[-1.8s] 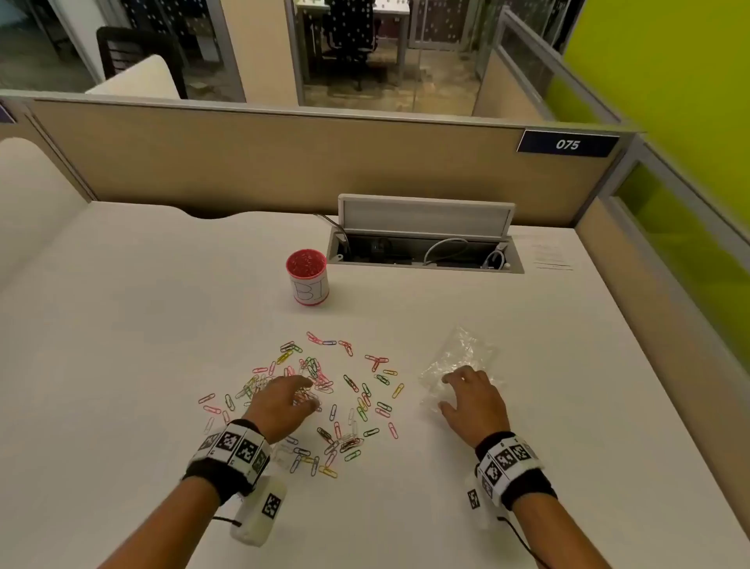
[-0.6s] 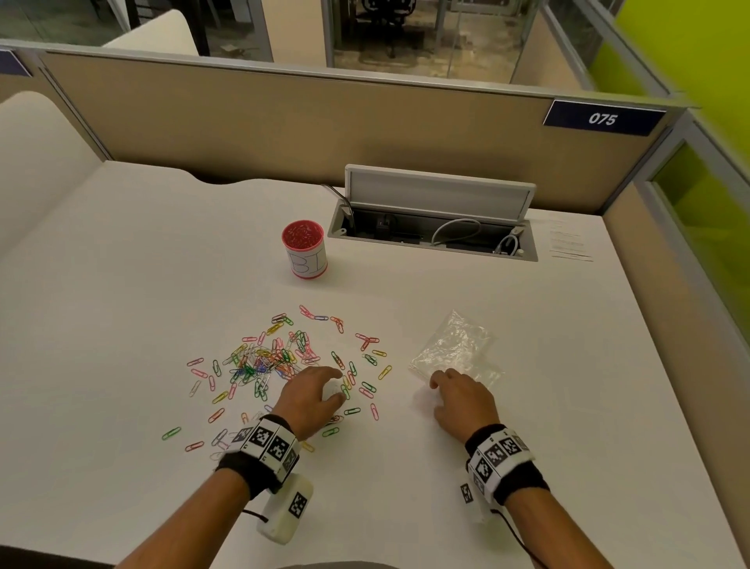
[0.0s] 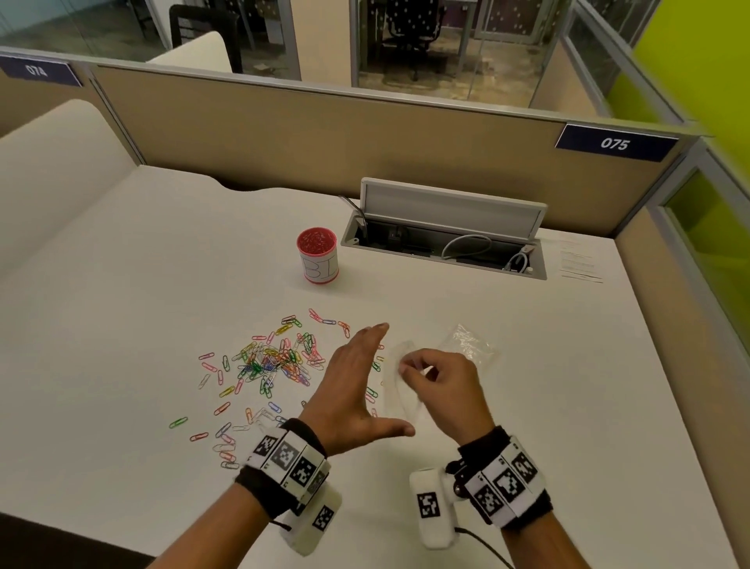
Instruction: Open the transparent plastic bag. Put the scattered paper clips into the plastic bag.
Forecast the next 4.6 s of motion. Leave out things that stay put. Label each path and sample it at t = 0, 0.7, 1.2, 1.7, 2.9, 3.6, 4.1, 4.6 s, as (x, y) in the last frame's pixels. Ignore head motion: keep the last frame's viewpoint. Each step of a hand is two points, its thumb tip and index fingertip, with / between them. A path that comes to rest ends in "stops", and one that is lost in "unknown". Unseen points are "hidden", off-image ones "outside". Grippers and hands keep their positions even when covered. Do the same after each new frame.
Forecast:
transparent plastic bag: (402, 378) (311, 373) (252, 345) (225, 340) (243, 350) (198, 354) (189, 356) (187, 363)
colored paper clips: (270, 361) (270, 361) (270, 361) (270, 361) (270, 361) (270, 361) (270, 361) (181, 356)
left hand: (416, 429)/(388, 326) (333, 399)/(316, 327) (279, 385)/(256, 303) (223, 377)/(227, 306) (261, 386)/(267, 313) (217, 379)/(214, 325) (205, 378)/(206, 325) (206, 384)/(205, 333)
right hand: (402, 364)/(397, 373) (318, 363)/(328, 352) (253, 369)/(259, 377) (248, 358)/(250, 371) (239, 373)/(251, 383) (350, 409)/(372, 389) (294, 388)/(313, 360) (263, 391)/(270, 361)

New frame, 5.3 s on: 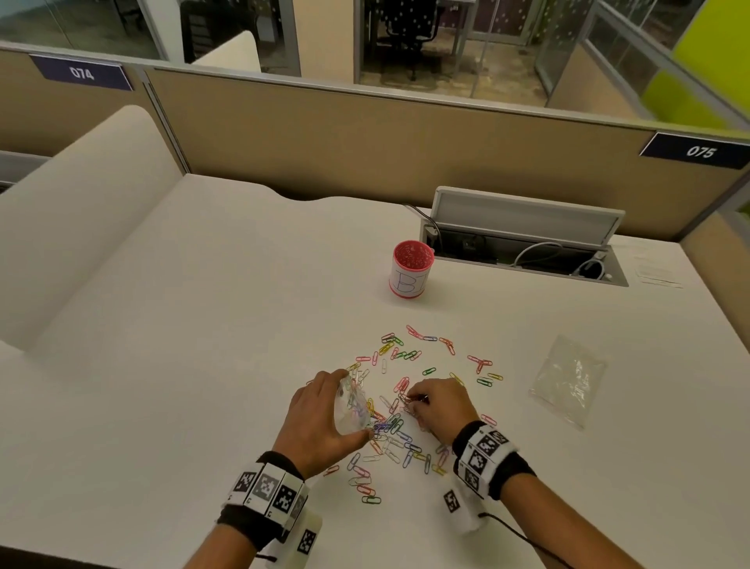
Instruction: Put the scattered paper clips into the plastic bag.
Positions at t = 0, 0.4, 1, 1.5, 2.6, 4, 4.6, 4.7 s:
transparent plastic bag: (350, 407) (365, 404) (366, 402) (361, 395) (352, 394) (369, 398) (337, 387) (336, 385)
colored paper clips: (394, 422) (400, 439) (400, 439) (400, 439) (394, 422) (400, 430) (379, 422) (369, 426)
left hand: (377, 432)/(351, 370) (388, 430)/(367, 367) (388, 416)/(375, 363) (380, 417)/(362, 360) (374, 413)/(353, 358) (391, 413)/(371, 361) (357, 396)/(334, 348) (355, 396)/(333, 347)
right hand: (411, 396)/(407, 390) (392, 378)/(389, 370) (377, 382)/(361, 378) (421, 396)/(423, 383) (413, 409)/(408, 404) (402, 382)/(399, 373) (373, 457)/(378, 394) (363, 454)/(361, 405)

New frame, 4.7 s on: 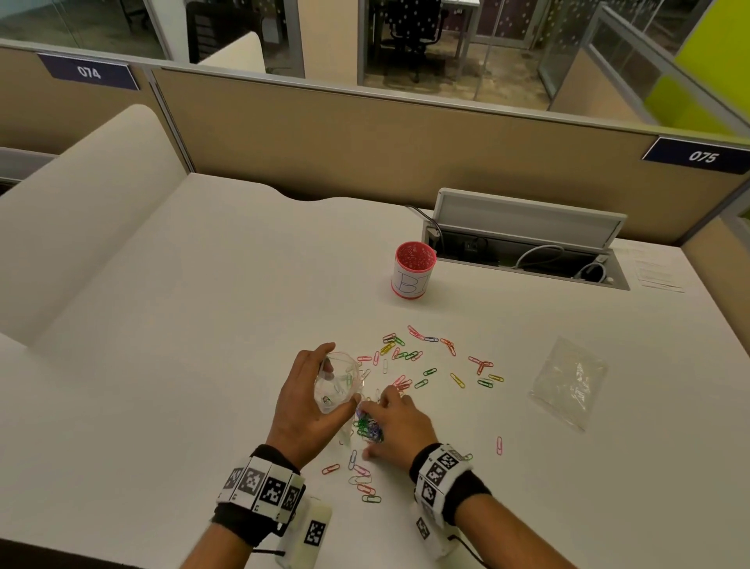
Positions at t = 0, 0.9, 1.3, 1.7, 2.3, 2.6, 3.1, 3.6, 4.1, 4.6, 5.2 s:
transparent plastic bag: (337, 384) (362, 393) (360, 399) (360, 393) (310, 381) (308, 380) (303, 383) (317, 385) (344, 390) (348, 399) (341, 390)
colored paper clips: (370, 425) (400, 453) (400, 453) (400, 453) (400, 453) (374, 418) (351, 406) (378, 419) (403, 432) stops
left hand: (356, 394)/(335, 345) (382, 410)/(363, 356) (383, 408)/(372, 360) (378, 408)/(359, 356) (329, 389)/(307, 343) (329, 388)/(304, 342) (323, 392)/(299, 347) (337, 395)/(315, 349) (364, 405)/(345, 352) (373, 406)/(360, 360) (361, 402)/(341, 350)
right hand: (363, 453)/(362, 405) (402, 364)/(394, 358) (365, 372)/(354, 365) (396, 367)/(386, 363) (420, 510)/(445, 424) (362, 477)/(385, 402) (359, 425)/(341, 383) (400, 401)/(394, 401) (404, 376)/(401, 368) (354, 370)/(346, 363) (400, 382)/(399, 370)

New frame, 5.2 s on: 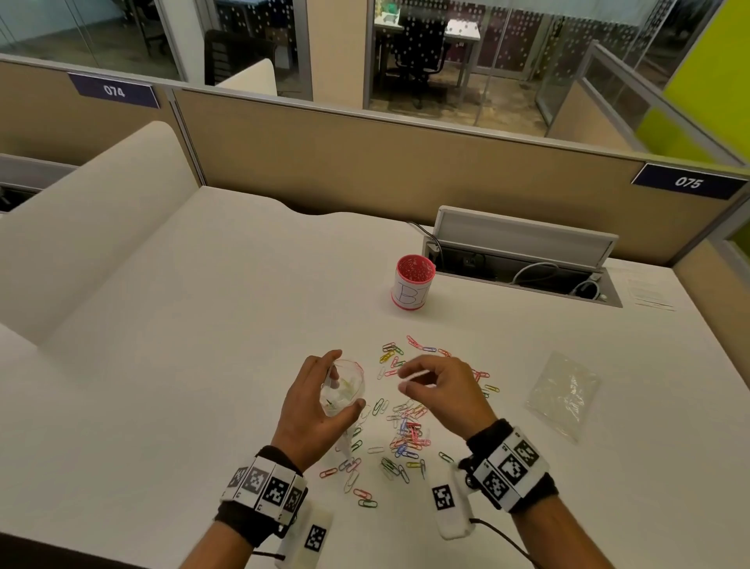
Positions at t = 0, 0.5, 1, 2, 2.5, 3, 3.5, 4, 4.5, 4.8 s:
transparent plastic bag: (342, 389) (329, 385) (333, 391) (349, 399) (348, 400) (318, 387) (313, 381) (285, 375) (252, 378) (255, 382)
colored paper clips: (401, 434) (399, 434) (378, 421) (378, 427) (378, 427) (378, 427) (380, 402) (370, 395) (340, 408) (375, 385)
left hand: (361, 401)/(343, 352) (349, 397)/(329, 352) (351, 403)/(333, 356) (370, 407)/(356, 358) (372, 404)/(359, 360) (337, 397)/(317, 350) (334, 389)/(312, 346) (305, 383)/(282, 343) (270, 384)/(246, 347) (274, 386)/(250, 348)
right hand: (399, 384)/(398, 373) (404, 470)/(414, 401) (400, 409)/(395, 406) (362, 371)/(349, 360) (362, 371)/(344, 366) (444, 413)/(476, 379) (397, 408)/(430, 365) (393, 378)/(421, 340) (316, 407)/(323, 357) (314, 484)/(303, 413)

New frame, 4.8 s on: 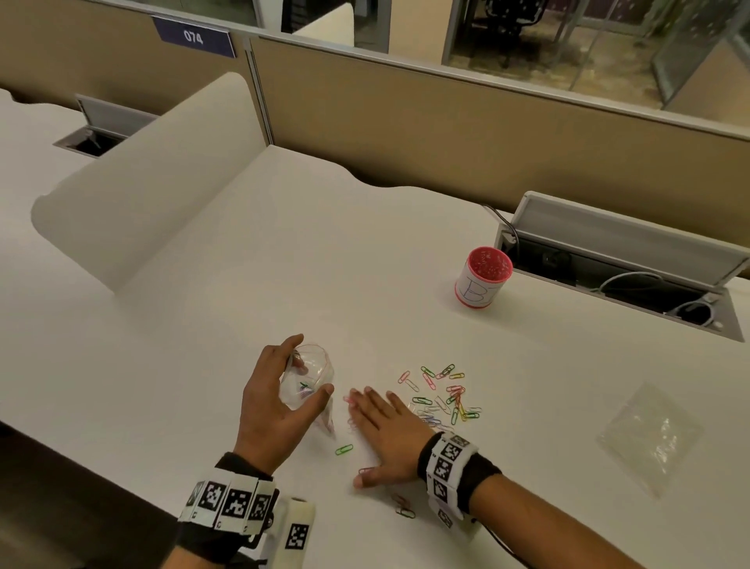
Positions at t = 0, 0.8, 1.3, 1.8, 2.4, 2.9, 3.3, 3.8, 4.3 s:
transparent plastic bag: (307, 377) (325, 400) (343, 402) (349, 397) (362, 393) (369, 395) (392, 403) (399, 411) (399, 411)
colored paper clips: (436, 405) (430, 430) (431, 433) (431, 444) (427, 443) (420, 443) (436, 463) stops
left hand: (326, 386)/(304, 338) (345, 412)/(323, 354) (364, 417)/(343, 356) (370, 409)/(347, 351) (382, 406)/(360, 348) (390, 411)/(371, 354) (413, 422)/(395, 362) (423, 421)/(415, 375) (423, 419)/(414, 369)
right hand: (354, 484)/(348, 403) (399, 527)/(395, 446) (437, 531)/(425, 471) (446, 421)/(407, 397) (445, 440)/(435, 400) (448, 419)/(440, 415) (457, 389)/(452, 376) (409, 386)/(401, 374) (417, 389)/(397, 379)

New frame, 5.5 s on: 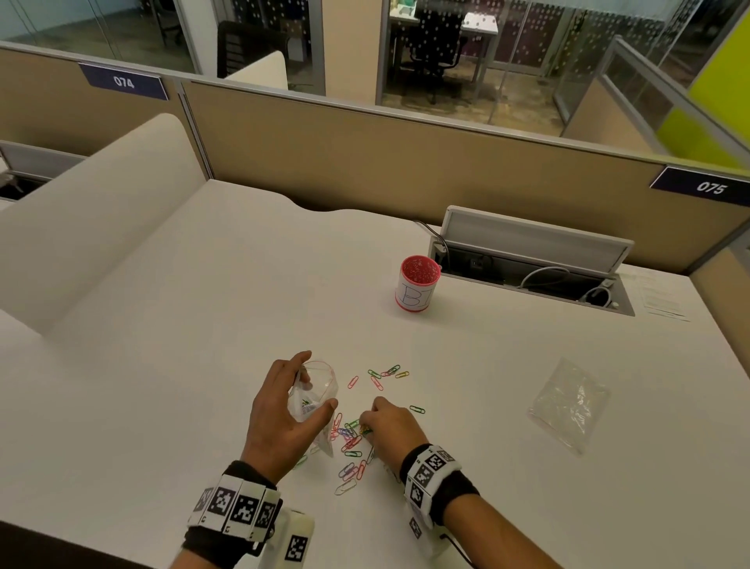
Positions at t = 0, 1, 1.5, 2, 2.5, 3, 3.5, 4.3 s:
transparent plastic bag: (312, 393) (343, 404) (337, 408) (339, 401) (306, 392) (302, 393) (313, 396) (333, 409)
colored paper clips: (354, 440) (370, 442) (370, 442) (370, 442) (367, 436) (339, 440) (365, 443) (354, 459)
left hand: (331, 402)/(312, 354) (363, 409)/(352, 366) (362, 410)/(356, 371) (358, 411)/(342, 363) (323, 399)/(305, 352) (319, 401)/(299, 354) (331, 405)/(313, 357) (357, 411)/(344, 369)
right hand: (375, 430)/(367, 422) (345, 373)/(332, 365) (338, 384)/(323, 376) (350, 371)/(345, 372) (380, 475)/(394, 410) (342, 459)/(339, 427) (376, 416)/(370, 416) (338, 386)/(327, 385)

